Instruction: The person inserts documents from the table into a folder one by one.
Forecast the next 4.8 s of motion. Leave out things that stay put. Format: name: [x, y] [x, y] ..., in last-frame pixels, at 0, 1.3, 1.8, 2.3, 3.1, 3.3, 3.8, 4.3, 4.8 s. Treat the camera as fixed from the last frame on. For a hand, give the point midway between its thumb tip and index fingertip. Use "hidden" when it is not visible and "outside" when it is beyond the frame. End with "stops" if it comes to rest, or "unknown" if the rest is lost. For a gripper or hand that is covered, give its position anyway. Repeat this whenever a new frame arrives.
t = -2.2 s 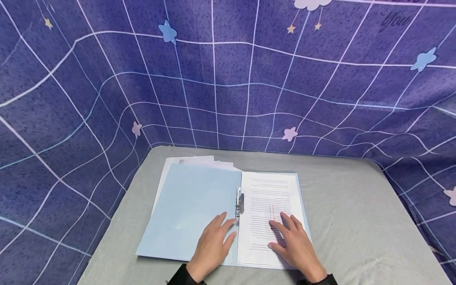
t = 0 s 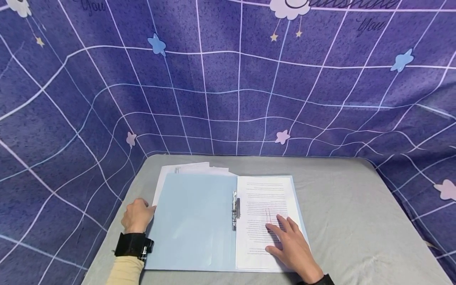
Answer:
technical drawing sheet with red stamps: [171, 169] [171, 169] [164, 172] [161, 179] [148, 173] [144, 167] [138, 153] [165, 161] [200, 177]
left hand: [145, 207] [149, 209] [149, 209] [142, 199] [114, 184] [108, 180] [99, 177] [123, 179] [159, 190]

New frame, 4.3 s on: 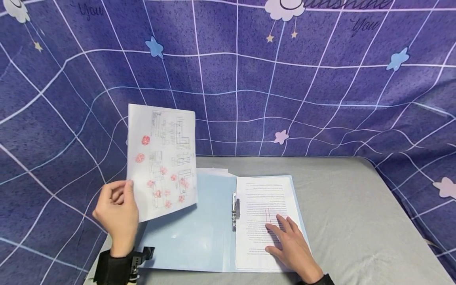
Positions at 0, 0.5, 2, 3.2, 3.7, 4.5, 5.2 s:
technical drawing sheet with red stamps: [162, 162] [198, 177] [252, 215] [293, 218] [289, 219] [276, 216] [267, 219]
left hand: [122, 181] [158, 192] [212, 221] [235, 248] [235, 250] [229, 244] [229, 245]
right hand: [262, 238] [262, 235] [274, 221] [316, 224] [312, 223] [300, 217] [291, 218]

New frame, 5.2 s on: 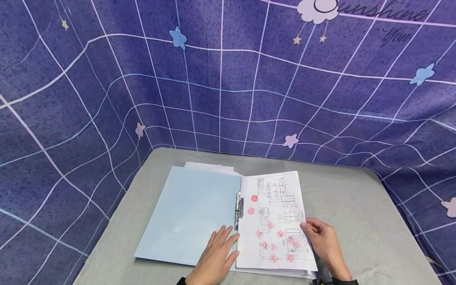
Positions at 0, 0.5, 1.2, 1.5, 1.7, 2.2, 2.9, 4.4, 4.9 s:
right hand: [297, 222] [296, 223] [288, 224] [264, 239] stops

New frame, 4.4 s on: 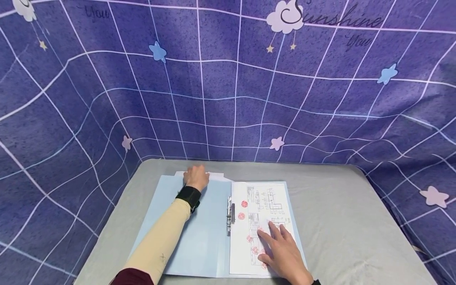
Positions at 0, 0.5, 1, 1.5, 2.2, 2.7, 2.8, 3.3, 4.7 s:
white sheet with printed text: [213, 177] [213, 177] [213, 177] [217, 174] [216, 172] [216, 169] [211, 168] [214, 160] [245, 172]
left hand: [202, 174] [205, 176] [207, 176] [207, 177] [204, 175] [201, 158] [200, 152] [200, 134] [196, 132]
right hand: [254, 245] [254, 244] [254, 245] [254, 244] [255, 244] [255, 244] [255, 244] [255, 245] [259, 234]

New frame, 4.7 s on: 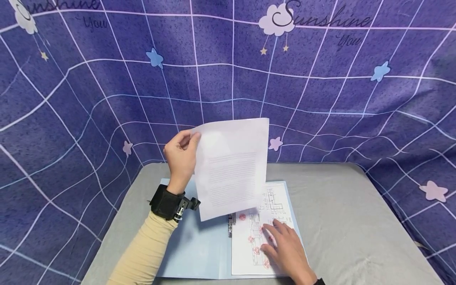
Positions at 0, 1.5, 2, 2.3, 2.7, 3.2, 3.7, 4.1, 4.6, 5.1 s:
white sheet with printed text: [230, 167] [253, 217] [277, 214] [289, 214] [295, 218] [292, 218] [273, 217] [265, 221] [263, 223] [263, 225]
left hand: [193, 134] [215, 174] [223, 206] [228, 234] [231, 245] [231, 246] [229, 242] unknown
right hand: [259, 234] [276, 218] [300, 215] [312, 216] [319, 220] [315, 220] [295, 215] [287, 217] [283, 219] [283, 219]

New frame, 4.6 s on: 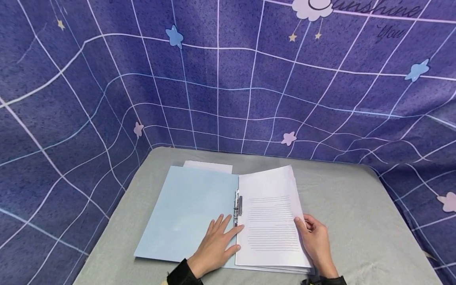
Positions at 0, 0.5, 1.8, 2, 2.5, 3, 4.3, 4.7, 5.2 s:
right hand: [292, 217] [292, 216] [266, 231] [265, 235] stops

